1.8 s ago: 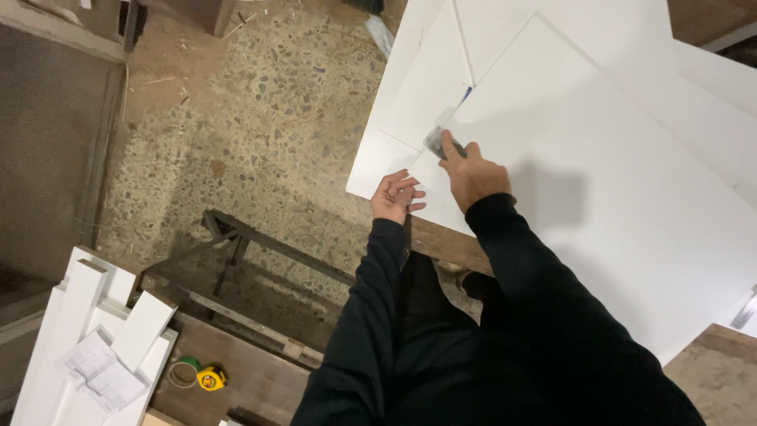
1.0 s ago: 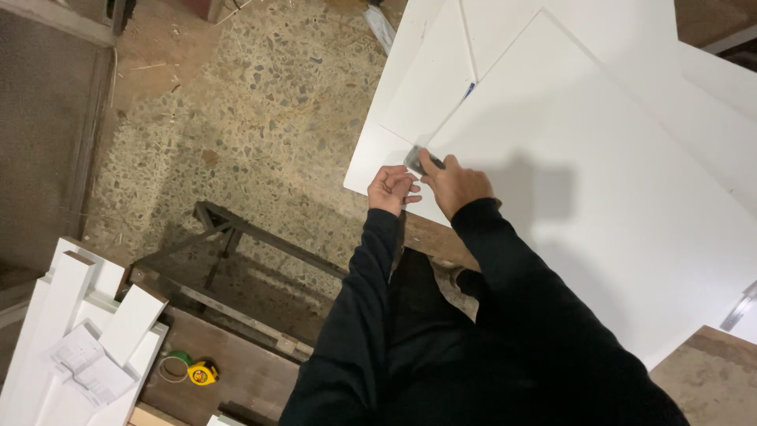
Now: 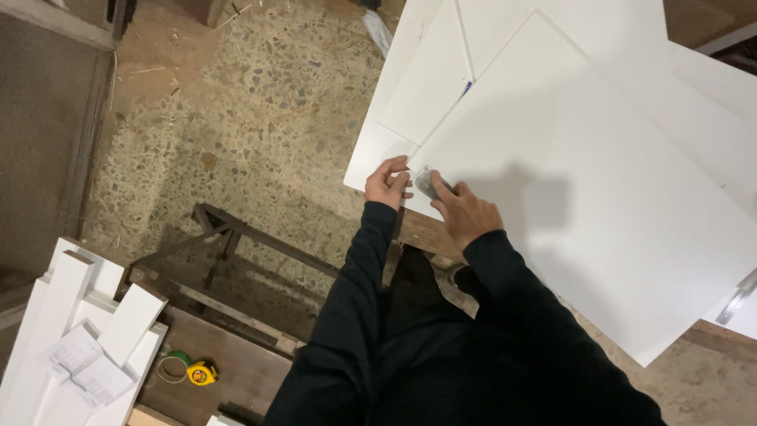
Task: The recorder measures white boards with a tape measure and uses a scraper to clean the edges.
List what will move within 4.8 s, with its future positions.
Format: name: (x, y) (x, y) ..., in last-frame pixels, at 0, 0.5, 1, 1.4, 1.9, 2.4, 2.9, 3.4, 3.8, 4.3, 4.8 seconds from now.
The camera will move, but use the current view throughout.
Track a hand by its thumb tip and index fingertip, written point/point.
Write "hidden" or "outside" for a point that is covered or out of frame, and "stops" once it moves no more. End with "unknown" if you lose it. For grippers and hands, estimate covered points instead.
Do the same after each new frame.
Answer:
metal scraper with wooden handle: (436, 191) (426, 174) (434, 173) (443, 171) (543, 175) (510, 109) (519, 53) (589, 69) (594, 238) (690, 361) outside
white rectangular board: (583, 189) (586, 185) (584, 183) (582, 181) (596, 192) (609, 196) (609, 174) (621, 148) (600, 171) (586, 201) (576, 238)
left hand: (402, 173)/(400, 156) (407, 169)/(411, 162) (407, 173)/(410, 165) (409, 173)/(412, 164) (404, 172)/(396, 177) (446, 143)/(434, 134) (448, 137)/(438, 133) (483, 58)/(476, 59) (513, 25)/(508, 26) (436, 128)/(423, 132) (400, 182)/(379, 165)
right hand: (435, 205)/(437, 174) (419, 189)/(421, 160) (427, 187)/(434, 159) (436, 189)/(439, 158) (533, 187)/(549, 158) (503, 124)/(516, 90) (501, 70)/(519, 44) (581, 84)/(601, 59) (587, 239)/(606, 224) (670, 345)/(687, 364) (701, 391)/(699, 396)

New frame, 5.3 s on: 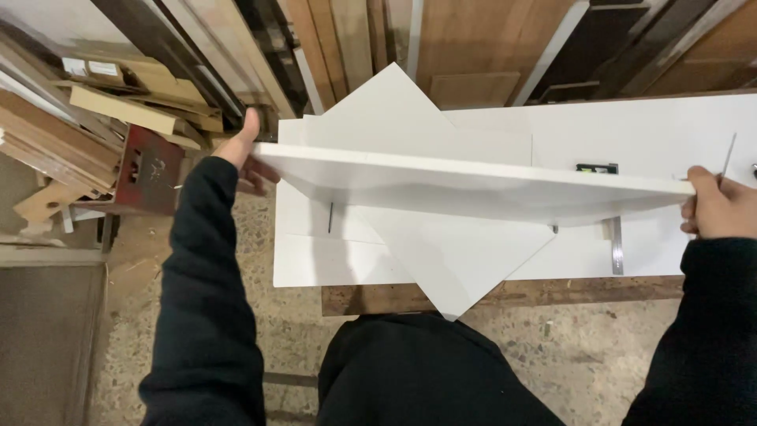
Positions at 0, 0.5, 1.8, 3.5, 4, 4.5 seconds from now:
metal scraper with wooden handle: (723, 174) hidden (579, 225) (655, 316) (653, 344) (601, 310)
white rectangular board: (461, 189) (465, 183) (443, 181) (441, 247) (430, 284) (442, 280)
left hand: (250, 107)/(279, 153) (279, 145)/(277, 128) (282, 157)/(274, 138) (258, 245)/(256, 233) unknown
right hand: (693, 172)/(688, 192) (685, 161)/(684, 167) (553, 219)/(587, 191) (714, 281)/(653, 278) (624, 330)/(619, 330) (585, 307)/(590, 317)

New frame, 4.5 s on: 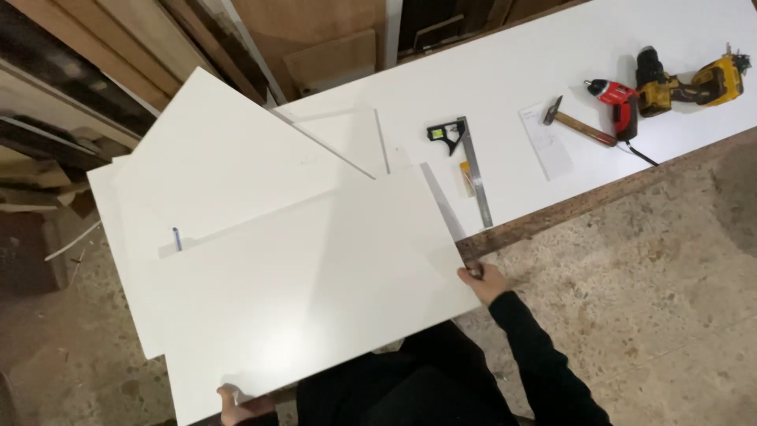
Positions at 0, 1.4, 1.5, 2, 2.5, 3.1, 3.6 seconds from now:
metal scraper with wooden handle: (475, 271) (513, 152) (513, 152) (513, 152) (513, 152) hidden hidden
white rectangular board: (319, 293) (294, 250) stops
left hand: (220, 393)/(240, 392) (460, 192)/(452, 192) (471, 183)/(460, 184) (455, 213)/(449, 217) (350, 328)/(344, 334) (392, 386)/(381, 390) outside
right hand: (463, 271)/(472, 278) (587, 177)/(592, 171) (601, 167)/(605, 160) (503, 192)/(504, 191) (442, 202)/(446, 189) (370, 253)/(345, 220) unknown

